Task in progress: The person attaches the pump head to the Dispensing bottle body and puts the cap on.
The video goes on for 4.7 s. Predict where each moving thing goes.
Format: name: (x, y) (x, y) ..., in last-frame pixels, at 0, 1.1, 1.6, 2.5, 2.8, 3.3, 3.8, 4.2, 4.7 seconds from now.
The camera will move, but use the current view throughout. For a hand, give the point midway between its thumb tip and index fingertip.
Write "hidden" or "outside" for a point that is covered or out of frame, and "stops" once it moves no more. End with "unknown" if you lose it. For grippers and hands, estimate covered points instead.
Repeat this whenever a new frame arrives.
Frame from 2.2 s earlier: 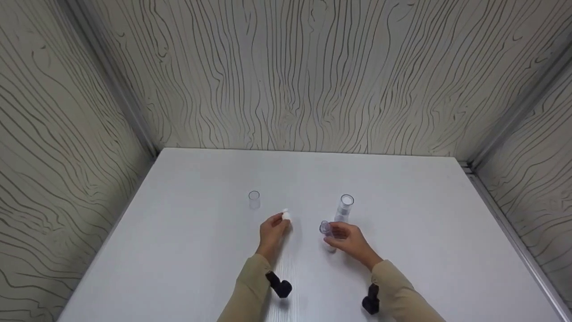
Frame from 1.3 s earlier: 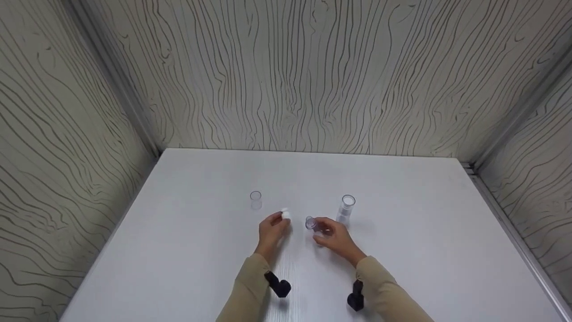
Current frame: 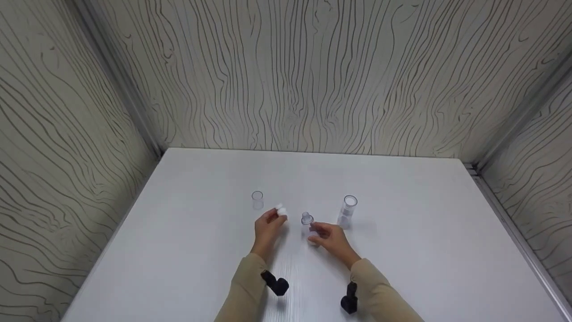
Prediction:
white pump head: (282, 210) (290, 206) (291, 205) (299, 211) stops
left hand: (289, 221) (300, 215) (302, 215) (308, 222) stops

